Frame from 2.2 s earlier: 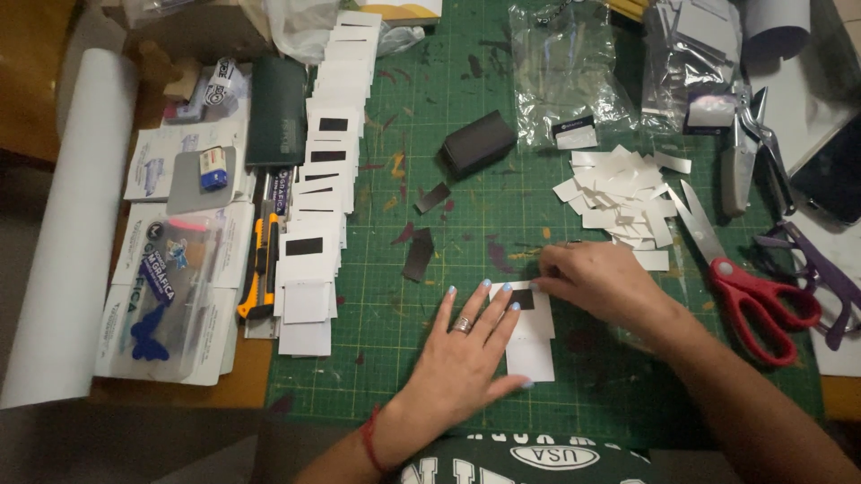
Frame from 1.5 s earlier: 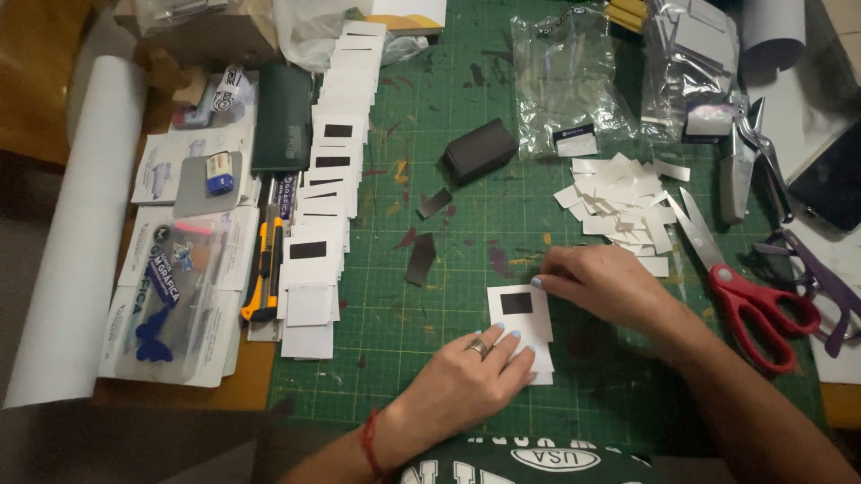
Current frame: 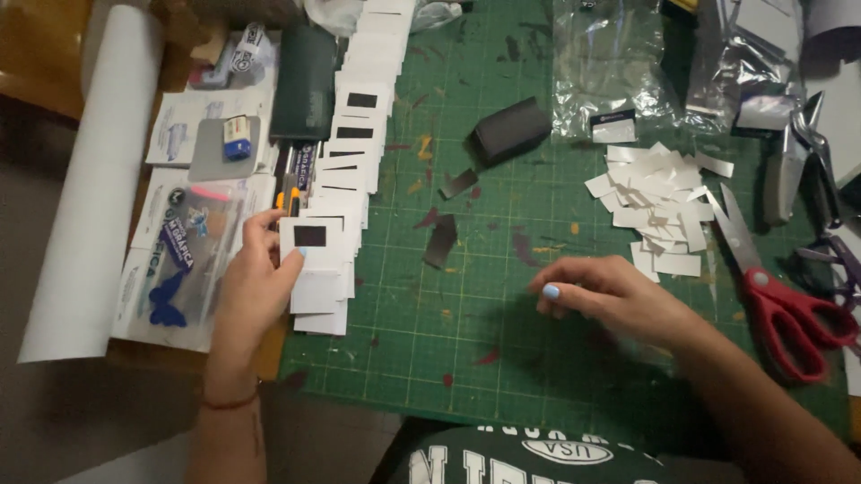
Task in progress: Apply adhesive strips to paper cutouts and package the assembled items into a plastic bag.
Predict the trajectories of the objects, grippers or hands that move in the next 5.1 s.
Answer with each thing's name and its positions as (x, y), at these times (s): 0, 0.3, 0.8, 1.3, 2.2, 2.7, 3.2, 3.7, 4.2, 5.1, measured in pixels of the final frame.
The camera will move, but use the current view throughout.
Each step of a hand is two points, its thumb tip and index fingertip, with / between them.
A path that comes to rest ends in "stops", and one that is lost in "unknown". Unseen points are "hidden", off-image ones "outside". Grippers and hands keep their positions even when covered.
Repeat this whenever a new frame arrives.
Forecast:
black roll of magnetic strip: (511, 130) (511, 130) (511, 130) (511, 130) (473, 120) (491, 109) (491, 109) (513, 105) (479, 106) (435, 113)
clear plastic bag with label: (612, 71) (612, 71) (612, 71) (612, 71) (612, 71) (612, 71) (612, 71) (608, 27) (599, 35) (546, 104)
left hand: (297, 258)/(279, 219) (303, 252)/(288, 217) (383, 241)/(385, 205) (446, 273)/(443, 259) (370, 304)/(374, 273) (380, 295)/(386, 265) (479, 165)/(485, 105) (501, 125)/(529, 48) (465, 129)/(487, 56) (281, 217)/(282, 157)
right hand: (555, 288)/(533, 292) (554, 291)/(536, 291) (638, 293)/(609, 270) (600, 175)/(592, 142) (486, 147)/(471, 94) (586, 120)/(574, 58) (645, 92)/(637, 72) (625, 96)/(624, 57) (634, 88)/(622, 55) (510, 207)/(502, 150)

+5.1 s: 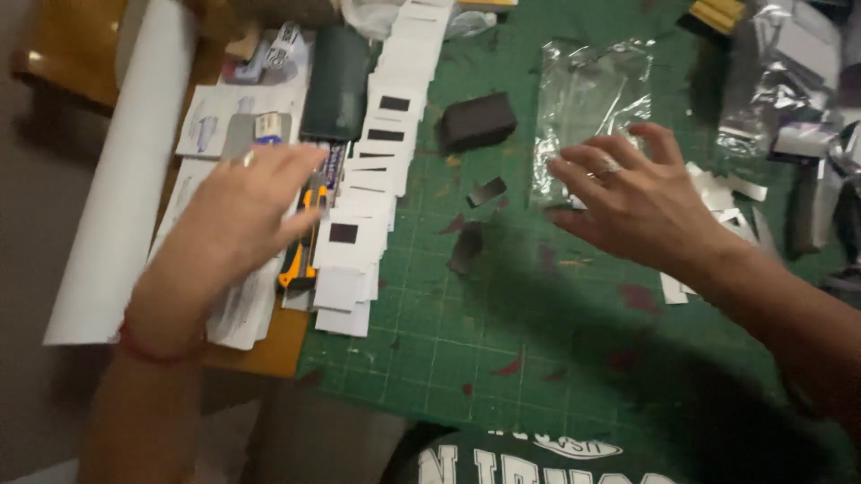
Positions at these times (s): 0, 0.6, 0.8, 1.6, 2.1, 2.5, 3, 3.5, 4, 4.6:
white card with black magnet strip: (340, 258) (340, 258) (340, 258) (340, 258) (340, 258) (335, 257) (367, 250) (432, 266) (470, 288) (519, 346)
stack of white calendar cards: (350, 250) (350, 250) (350, 250) (350, 250) (341, 248) (339, 251) (367, 252) (436, 267) (475, 294) (526, 357)
left hand: (322, 218)/(327, 157) (334, 320)/(306, 236) (326, 316)/(308, 248) (327, 321)/(312, 246) (328, 317)/(315, 242) (332, 313)/(315, 243) (362, 310)/(312, 223) (436, 270)/(410, 224) (468, 286)/(465, 240) (536, 328)/(555, 301)
right hand: (552, 220)/(549, 162) (380, 169)/(369, 157) (381, 169)/(364, 153) (380, 144)/(373, 139) (339, 159)/(349, 170) (338, 248)/(341, 186) (372, 229)/(379, 174) (443, 241)/(447, 169) (564, 250)/(520, 209) (558, 354)/(541, 343)

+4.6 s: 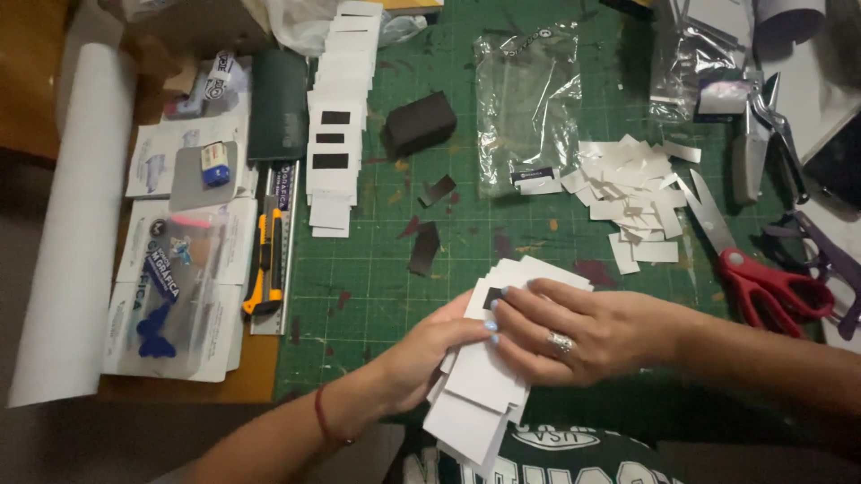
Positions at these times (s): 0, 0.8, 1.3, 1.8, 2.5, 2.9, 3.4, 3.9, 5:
clear plastic bag with label: (527, 112) (527, 112) (533, 98) (537, 112) (527, 135) (531, 132) (532, 129) (523, 128) (520, 124)
stack of white calendar cards: (498, 356) (630, 287) (615, 298) (596, 278) (591, 266) (591, 252) (577, 227) (568, 214) (548, 199)
left hand: (494, 329)/(515, 298) (517, 209)/(536, 170) (505, 141)/(523, 131) (528, 184)/(536, 160) (551, 225)/(561, 198) (558, 236)/(574, 206) (588, 289)/(583, 211) (571, 263)/(567, 194) (542, 209)/(554, 187)
right hand: (518, 352)/(497, 344) (656, 295)/(618, 261) (641, 293)/(606, 259) (617, 266)/(574, 254) (606, 255)/(575, 241) (605, 246)/(586, 237) (581, 217)/(578, 215) (570, 192)/(576, 189) (557, 211)/(560, 191)

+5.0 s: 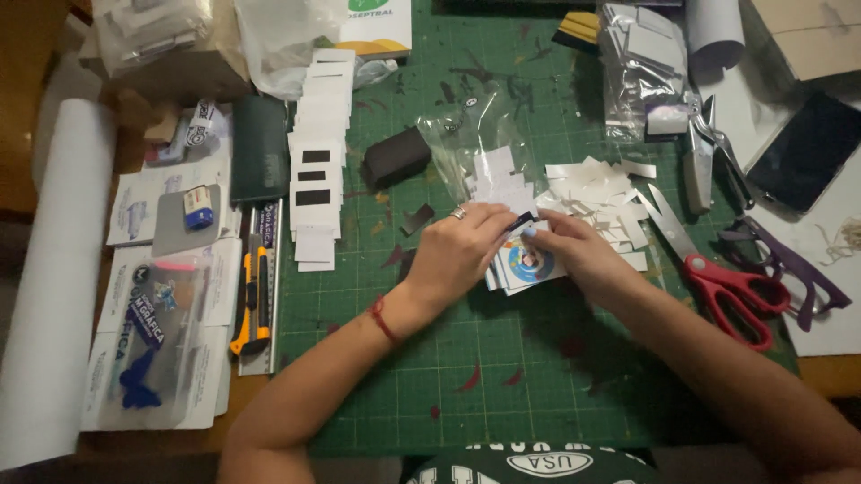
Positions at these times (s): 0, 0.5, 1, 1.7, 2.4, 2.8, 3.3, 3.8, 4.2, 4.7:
clear plastic bag with label: (482, 157) (480, 158) (478, 158) (475, 158) (476, 157) (473, 148) (473, 148) (468, 148) stops
stack of white calendar cards: (513, 225) (508, 221) (509, 221) (508, 219) (506, 215) (504, 209) (500, 198) (487, 185) (477, 165) (466, 162)
left hand: (507, 234)/(515, 214) (510, 236)/(506, 215) (490, 252)/(499, 209) (480, 238)/(501, 212) (503, 231)/(497, 220) (517, 231)/(515, 216) (510, 221)/(515, 208) (511, 219)/(518, 203) stops
right hand: (518, 237)/(521, 217) (518, 232)/(516, 215) (525, 231)/(520, 218) (531, 234)/(529, 218) (525, 229)/(517, 224) (520, 224)/(516, 222) (518, 223)/(512, 200) (518, 216)/(510, 199) (514, 214)/(502, 193) (502, 192)/(487, 183)

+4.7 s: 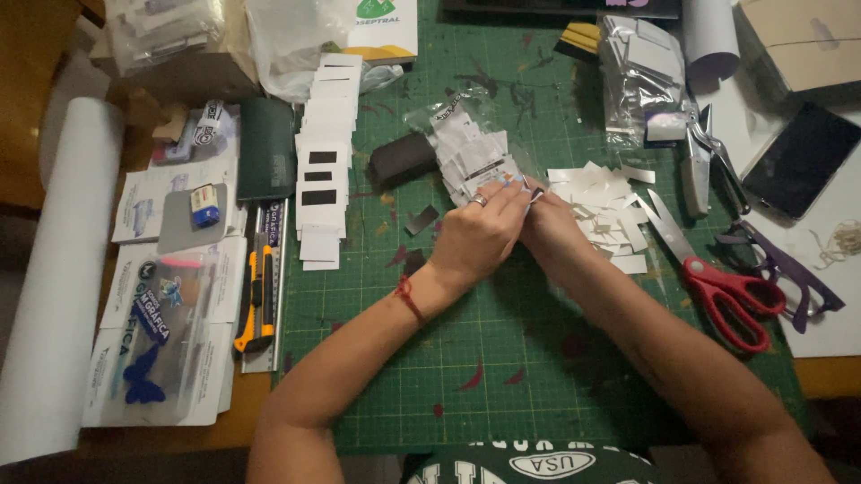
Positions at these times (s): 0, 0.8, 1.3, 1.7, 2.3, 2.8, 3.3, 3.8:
clear plastic bag with label: (474, 151) (475, 157) (486, 139) (501, 170) (538, 200) (521, 295) (525, 301) (535, 311)
stack of white calendar cards: (475, 161) (471, 162) (479, 146) (496, 172) (529, 202) (506, 298) (509, 302) (521, 312)
left hand: (521, 211)/(529, 196) (535, 211)/(538, 196) (544, 197)/(540, 179) (490, 125)/(503, 136) (529, 161)/(531, 159) (494, 269)/(490, 264) (482, 269)/(479, 275) (484, 280)/(486, 285)
right hand: (511, 191)/(495, 183) (511, 196)/(504, 166) (521, 202)/(521, 156) (519, 200)/(522, 146) (571, 223)/(558, 182) (562, 328)/(542, 289) (576, 326)/(550, 284) (593, 339)/(582, 316)

